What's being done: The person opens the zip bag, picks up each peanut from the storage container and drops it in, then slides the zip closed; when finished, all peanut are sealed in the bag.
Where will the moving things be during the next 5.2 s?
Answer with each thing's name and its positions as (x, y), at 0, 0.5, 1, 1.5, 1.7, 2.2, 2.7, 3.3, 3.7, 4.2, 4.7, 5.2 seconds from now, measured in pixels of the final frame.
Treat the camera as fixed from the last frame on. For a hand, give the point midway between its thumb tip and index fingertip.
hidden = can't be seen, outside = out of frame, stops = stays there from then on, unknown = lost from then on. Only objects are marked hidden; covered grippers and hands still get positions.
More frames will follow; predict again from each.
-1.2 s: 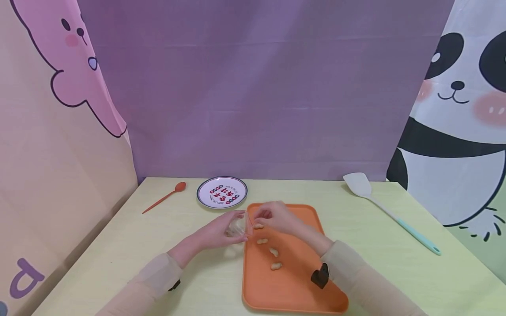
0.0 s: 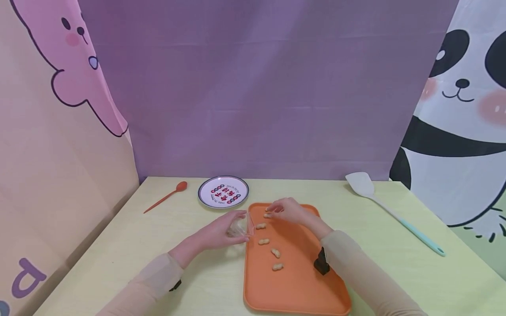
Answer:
peanut in shell: (267, 215) (268, 217) (269, 221) (268, 222) (268, 222) (271, 221) (263, 223) (248, 228) hidden hidden hidden hidden
right hand: (277, 211) (277, 216) (279, 214) (278, 219) (278, 219) (282, 220) (274, 222) (260, 226) (258, 227) (263, 218) (273, 205) (278, 203)

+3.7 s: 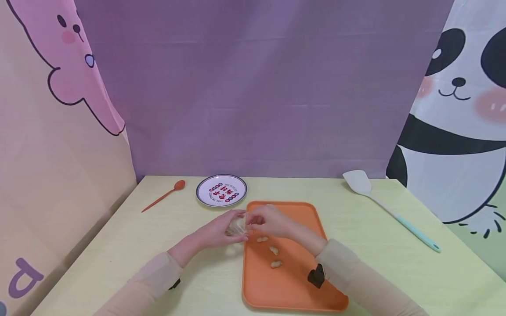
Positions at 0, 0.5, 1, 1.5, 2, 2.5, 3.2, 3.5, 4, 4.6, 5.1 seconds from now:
peanut in shell: (266, 207) (266, 207) (266, 207) (266, 207) (268, 208) (269, 215) (271, 217) (268, 215) (250, 224) hidden hidden
right hand: (257, 225) (262, 216) (272, 203) (277, 202) (277, 207) (277, 212) (281, 216) (277, 215) (262, 226) (259, 220) (264, 212)

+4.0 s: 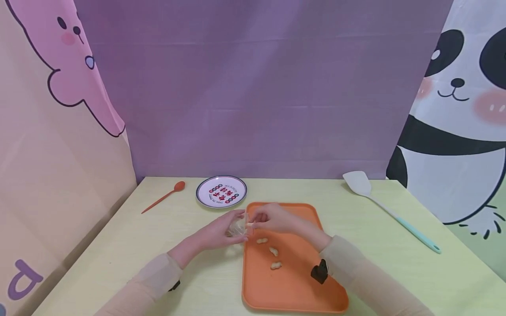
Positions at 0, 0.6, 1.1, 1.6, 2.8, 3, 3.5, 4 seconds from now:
peanut in shell: (259, 225) (259, 225) (259, 225) (259, 225) (259, 226) (260, 226) (259, 222) (249, 226)
right hand: (262, 227) (259, 221) (264, 213) (269, 217) (270, 225) (271, 225) (270, 222) (259, 228)

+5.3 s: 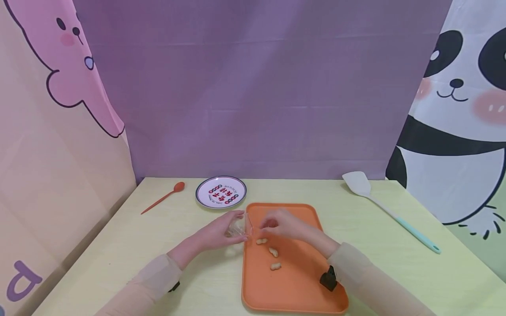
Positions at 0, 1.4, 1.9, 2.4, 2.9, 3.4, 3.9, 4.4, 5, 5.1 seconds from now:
peanut in shell: (261, 241) (262, 242) (260, 235) (248, 226) hidden hidden hidden hidden hidden hidden
right hand: (270, 229) (273, 240) (271, 235) (260, 226) (256, 227) (257, 228) (267, 231) (277, 238) (281, 249) (281, 248)

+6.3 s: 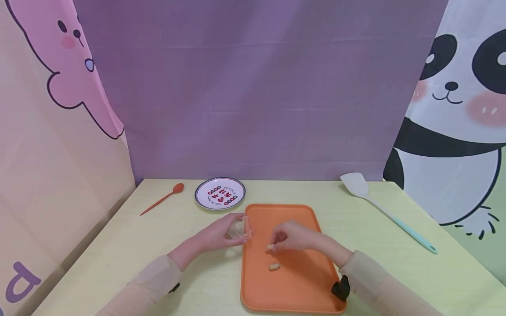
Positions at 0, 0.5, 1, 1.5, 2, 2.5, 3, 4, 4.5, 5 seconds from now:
peanut in shell: (270, 247) (261, 233) (247, 228) hidden hidden hidden hidden hidden hidden hidden
peanut in shell: (274, 267) (274, 267) (274, 267) (274, 267) (274, 267) (274, 267) (274, 267) (275, 267) (272, 254) (256, 233)
right hand: (281, 245) (270, 233) (257, 229) (255, 229) (259, 228) (270, 236) (278, 249) (285, 264) (282, 252) (267, 233)

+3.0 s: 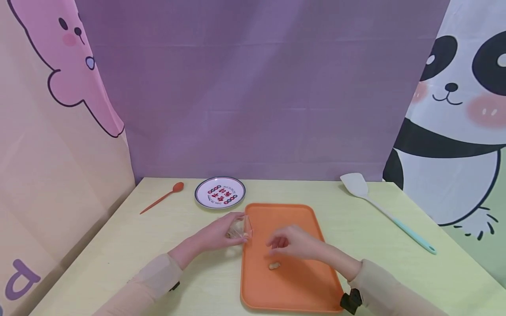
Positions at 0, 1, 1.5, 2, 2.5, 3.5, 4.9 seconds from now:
clear zip bag: (240, 228) (240, 229) (239, 228) (239, 229) (237, 230) (235, 219) (262, 210)
peanut in shell: (274, 265) (274, 267) (272, 253) (256, 232) (245, 231) hidden hidden
left hand: (256, 224) (256, 224) (256, 224) (255, 224) (256, 226) (254, 214) (260, 190)
right hand: (278, 248) (284, 263) (281, 251) (267, 233) (255, 228) (256, 225) (287, 189)

